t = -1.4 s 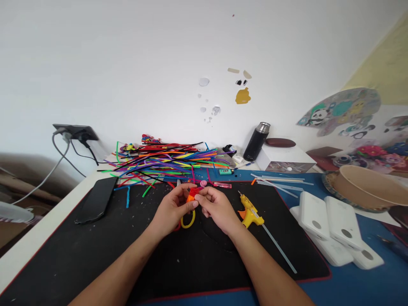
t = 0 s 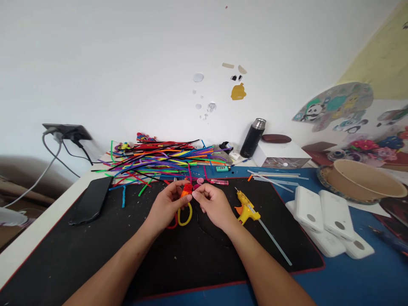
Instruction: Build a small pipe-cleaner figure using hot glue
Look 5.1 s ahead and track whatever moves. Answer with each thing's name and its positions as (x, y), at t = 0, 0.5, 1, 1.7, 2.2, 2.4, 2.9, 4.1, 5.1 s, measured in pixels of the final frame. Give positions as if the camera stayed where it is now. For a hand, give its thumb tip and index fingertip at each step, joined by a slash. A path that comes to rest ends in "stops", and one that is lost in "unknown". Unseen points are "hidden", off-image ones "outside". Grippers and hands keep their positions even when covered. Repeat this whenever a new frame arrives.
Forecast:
red and orange pipe-cleaner figure: (187, 191) (188, 191) (190, 198) (192, 199) (186, 191) (186, 191) (186, 190) (189, 196) (191, 196)

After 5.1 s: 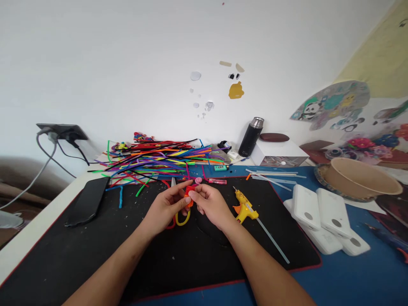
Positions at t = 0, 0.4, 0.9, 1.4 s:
red and orange pipe-cleaner figure: (189, 196) (182, 189) (183, 189) (186, 193)
left hand: (193, 198)/(195, 183) (187, 191)/(186, 179) stops

